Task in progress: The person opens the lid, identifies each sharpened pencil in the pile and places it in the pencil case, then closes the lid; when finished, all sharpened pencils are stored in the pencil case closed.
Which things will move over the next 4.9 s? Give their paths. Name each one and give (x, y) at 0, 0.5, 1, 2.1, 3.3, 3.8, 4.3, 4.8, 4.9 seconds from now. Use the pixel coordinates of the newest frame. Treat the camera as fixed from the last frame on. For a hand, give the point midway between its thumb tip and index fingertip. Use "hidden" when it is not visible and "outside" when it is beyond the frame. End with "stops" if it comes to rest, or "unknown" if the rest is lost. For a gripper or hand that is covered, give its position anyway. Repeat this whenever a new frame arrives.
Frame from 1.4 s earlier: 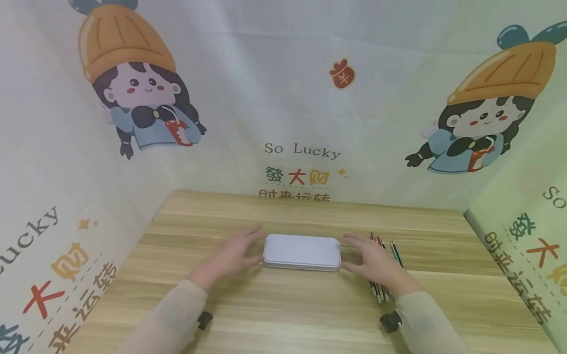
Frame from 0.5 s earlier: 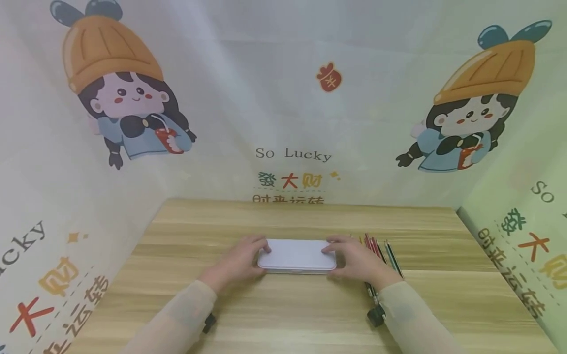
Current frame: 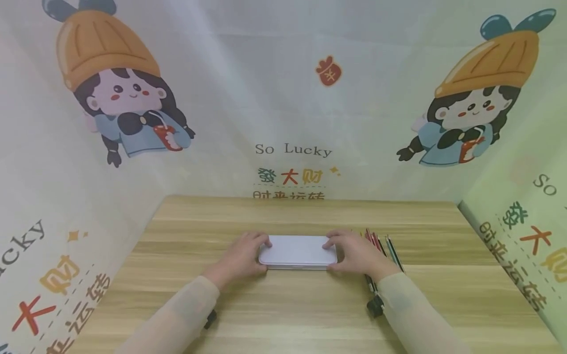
right hand: (316, 252) (316, 251) (317, 250) (317, 247) (319, 220) (320, 217) (316, 222) (323, 227) (323, 226)

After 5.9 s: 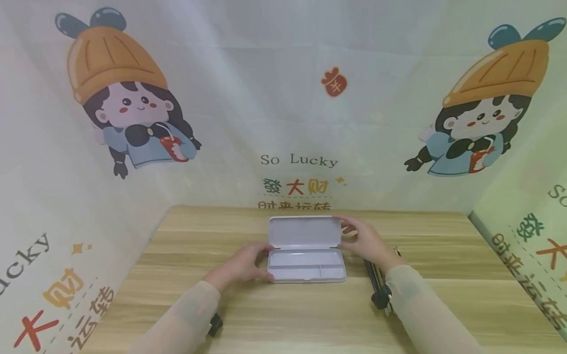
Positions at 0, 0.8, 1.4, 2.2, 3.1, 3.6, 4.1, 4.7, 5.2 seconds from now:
black sharpened pencil: hidden hidden hidden (414, 283) (415, 282) (418, 273) (408, 268) (374, 265) (347, 263)
right hand: (325, 227) (325, 224) (355, 223) (386, 250) (390, 260) (392, 256) (375, 253) (351, 257) (330, 257)

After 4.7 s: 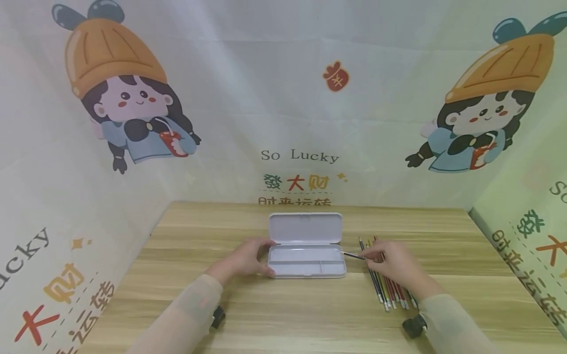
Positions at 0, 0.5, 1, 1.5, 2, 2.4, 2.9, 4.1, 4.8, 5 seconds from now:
black sharpened pencil: (374, 262) (347, 259) (334, 254) (319, 250) (310, 253) stops
right hand: (351, 253) (330, 253) (316, 249) (303, 247) (293, 249) (290, 250) (293, 250) (331, 246) (359, 248) (368, 250)

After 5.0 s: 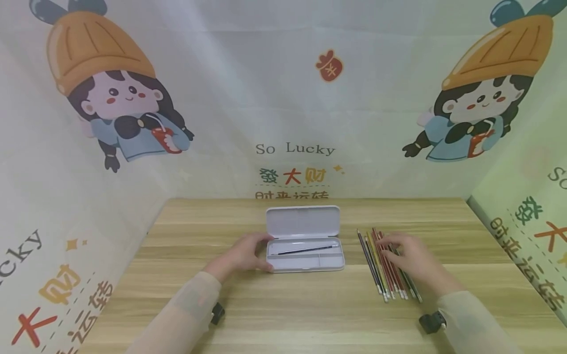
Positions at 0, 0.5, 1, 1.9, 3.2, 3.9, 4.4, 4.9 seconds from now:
teal sharpened pencil: (413, 286) (413, 286) (402, 268) (411, 264) (372, 254) (353, 252) (338, 247) (324, 244)
right hand: (366, 243) (382, 247) (383, 249) (384, 246) (352, 248) (335, 247) (322, 244) (309, 241)

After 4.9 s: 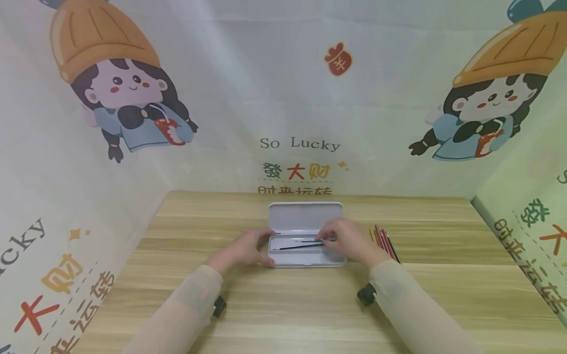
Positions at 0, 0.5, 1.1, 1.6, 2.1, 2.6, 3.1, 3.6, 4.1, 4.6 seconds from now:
teal sharpened pencil: (327, 241) (316, 240) (308, 242) stops
right hand: (311, 237) (302, 236) (292, 237) (291, 240) (296, 239) (315, 238) (334, 240) (358, 240) (374, 241) (378, 244)

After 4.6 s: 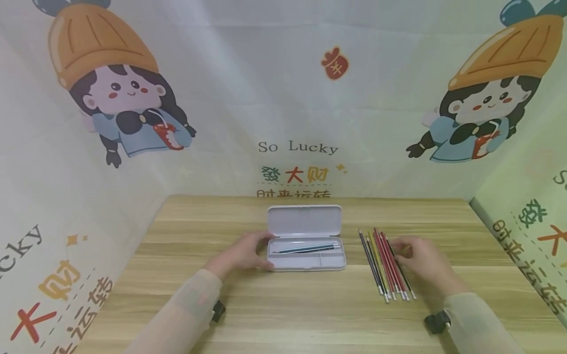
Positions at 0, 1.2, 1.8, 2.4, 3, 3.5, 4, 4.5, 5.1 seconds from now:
dark striped sharpened pencil: (401, 269) (412, 267) (400, 259) (376, 260) (349, 256) (333, 251) (319, 248) (308, 248) (308, 249)
right hand: (378, 246) (384, 249) (372, 248) (353, 249) (330, 248) (316, 244) (304, 242) (293, 243) (293, 243)

